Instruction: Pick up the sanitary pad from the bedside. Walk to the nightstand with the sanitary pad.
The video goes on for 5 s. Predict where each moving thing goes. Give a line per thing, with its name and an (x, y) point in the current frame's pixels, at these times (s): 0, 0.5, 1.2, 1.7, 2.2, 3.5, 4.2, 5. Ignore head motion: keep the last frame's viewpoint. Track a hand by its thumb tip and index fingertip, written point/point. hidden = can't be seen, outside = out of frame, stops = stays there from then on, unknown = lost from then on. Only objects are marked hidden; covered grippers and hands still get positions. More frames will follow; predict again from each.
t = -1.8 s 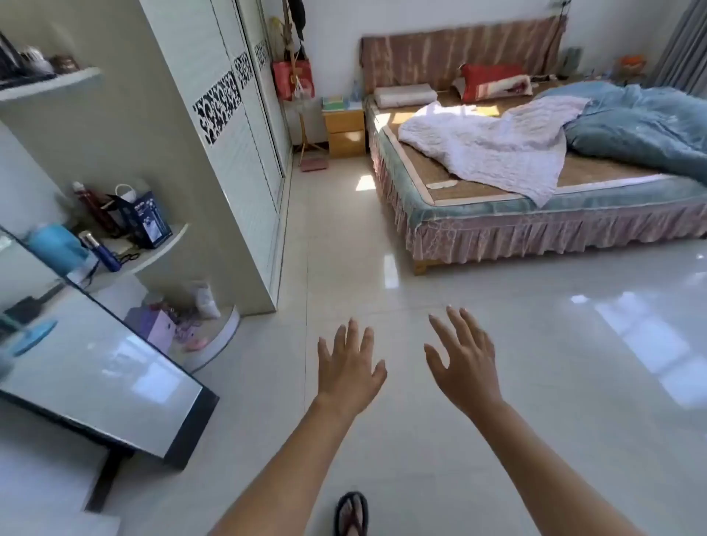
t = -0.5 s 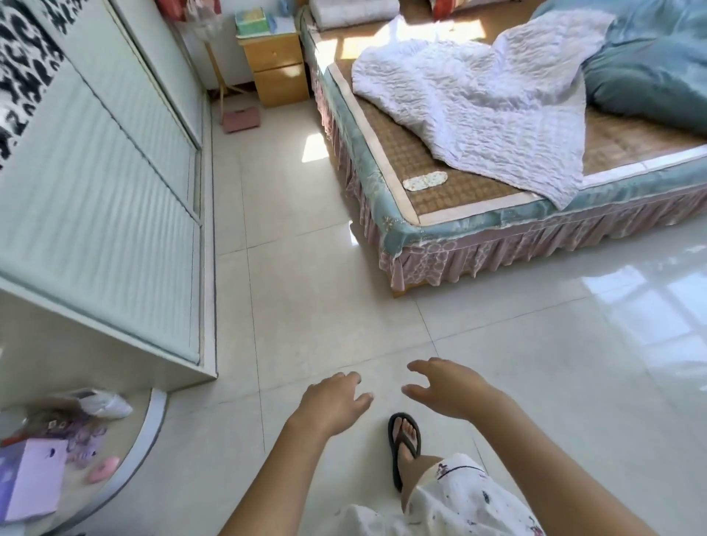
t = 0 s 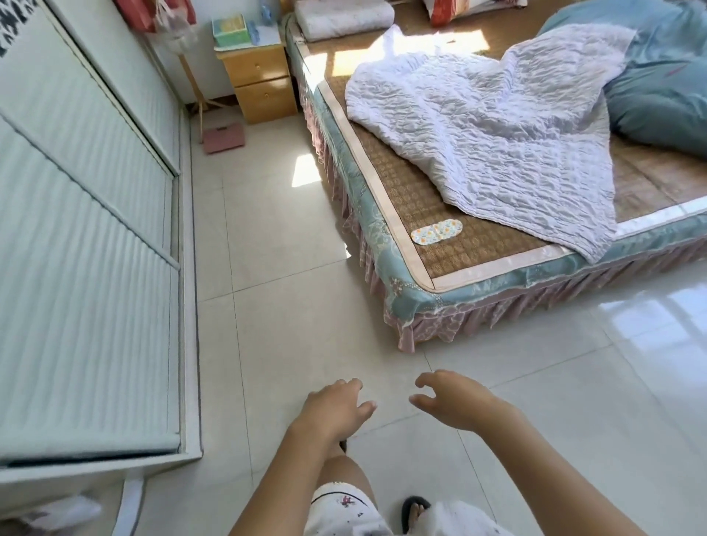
floral-patterned sanitary pad: (436, 232) (436, 232) (436, 232) (440, 232) (431, 223) (240, 119) (225, 52) outside
left hand: (374, 398)/(360, 388) (344, 252)/(336, 251) (423, 215)/(417, 218) (430, 241)/(425, 228) (428, 227)/(424, 225) (238, 116)/(242, 116) (225, 55)/(226, 53) outside/(211, 2)
right hand: (409, 391)/(414, 378) (375, 255)/(383, 258) (433, 222)/(438, 230) (432, 238)/(435, 243) (438, 225)/(440, 232) (263, 114)/(268, 118) (239, 51)/(242, 53) (224, 1)/(228, 5)

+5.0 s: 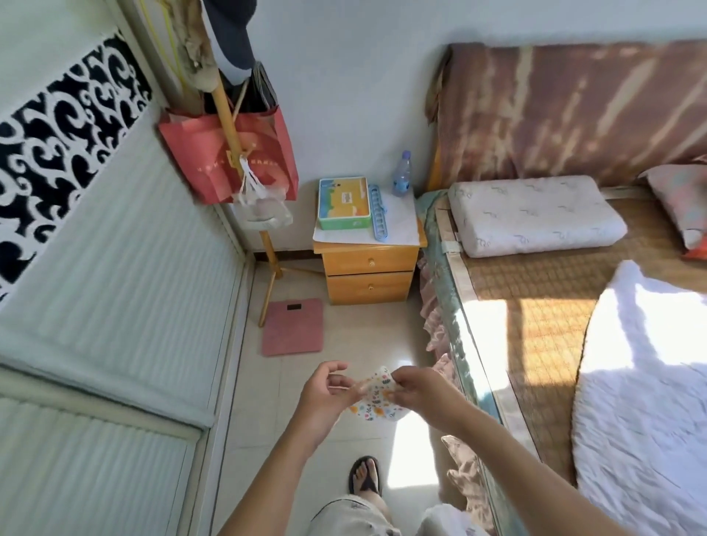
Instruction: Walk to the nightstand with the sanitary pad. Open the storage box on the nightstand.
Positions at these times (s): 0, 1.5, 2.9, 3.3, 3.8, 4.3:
floral-patterned sanitary pad: (378, 397) (353, 156) (339, 235) stops
left hand: (366, 388)/(351, 367) (338, 157)/(340, 157) (328, 232)/(327, 233) (320, 209)/(318, 213) (320, 213)/(319, 215) (325, 212)/(321, 215)
right hand: (390, 396)/(396, 398) (360, 154)/(363, 157) (348, 238)/(351, 240) (376, 218)/(376, 223) (373, 210)/(372, 215) (367, 203)/(368, 208)

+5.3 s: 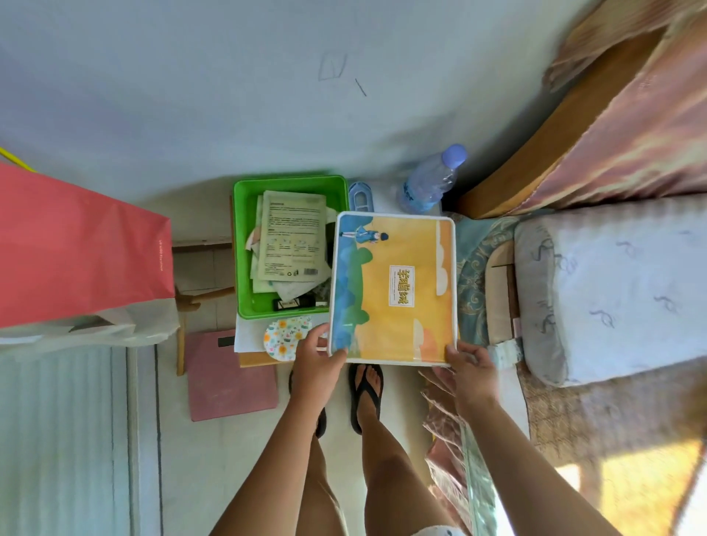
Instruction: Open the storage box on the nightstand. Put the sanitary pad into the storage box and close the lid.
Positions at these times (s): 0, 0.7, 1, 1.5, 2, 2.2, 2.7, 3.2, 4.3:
floral-patterned sanitary pad: (287, 338) (287, 338) (287, 338) (291, 337) (320, 335) (299, 289) (292, 267) (282, 272) (282, 272)
yellow illustrated storage box lid: (393, 288) (424, 283) (420, 279) (419, 278) (419, 278) (419, 278) (419, 278) (419, 278) (358, 280)
left hand: (346, 348)/(335, 324) (387, 340)/(381, 326) (364, 339)/(358, 320) (293, 365)/(301, 323) (299, 365)/(307, 331) (289, 312)/(296, 292) (308, 285)/(300, 264) (380, 316)/(372, 312) (299, 311)/(298, 320)
right hand: (446, 350)/(451, 350) (473, 332)/(477, 329) (468, 327)/(469, 316) (384, 342)/(385, 319) (375, 323)/(373, 305) (376, 320)/(373, 303) (386, 320)/(382, 305) (405, 335)/(403, 316) (416, 309)/(414, 304)

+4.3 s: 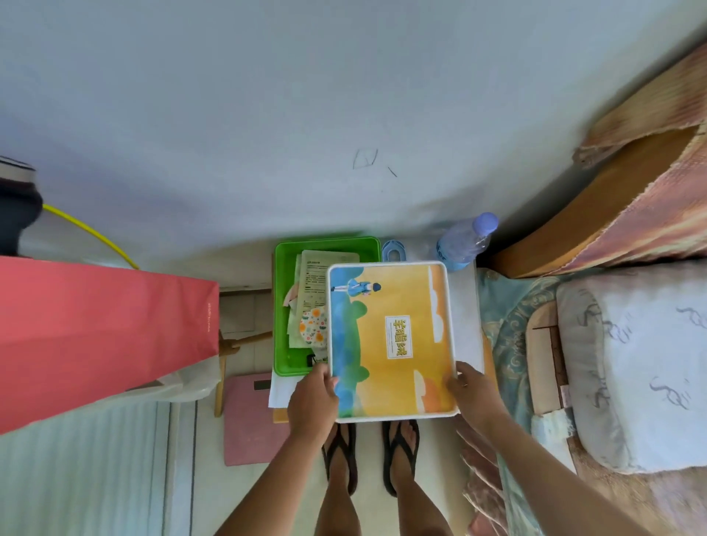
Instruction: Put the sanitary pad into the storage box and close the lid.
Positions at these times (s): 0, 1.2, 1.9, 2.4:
yellow illustrated storage box lid: (391, 341) (332, 305) stops
left hand: (333, 372)/(332, 382) (287, 339)/(280, 343) (302, 326)/(283, 256) (297, 313)/(286, 248)
right hand: (452, 375)/(449, 368) (377, 338)/(387, 338) (354, 321)/(376, 258) (361, 323)/(365, 243)

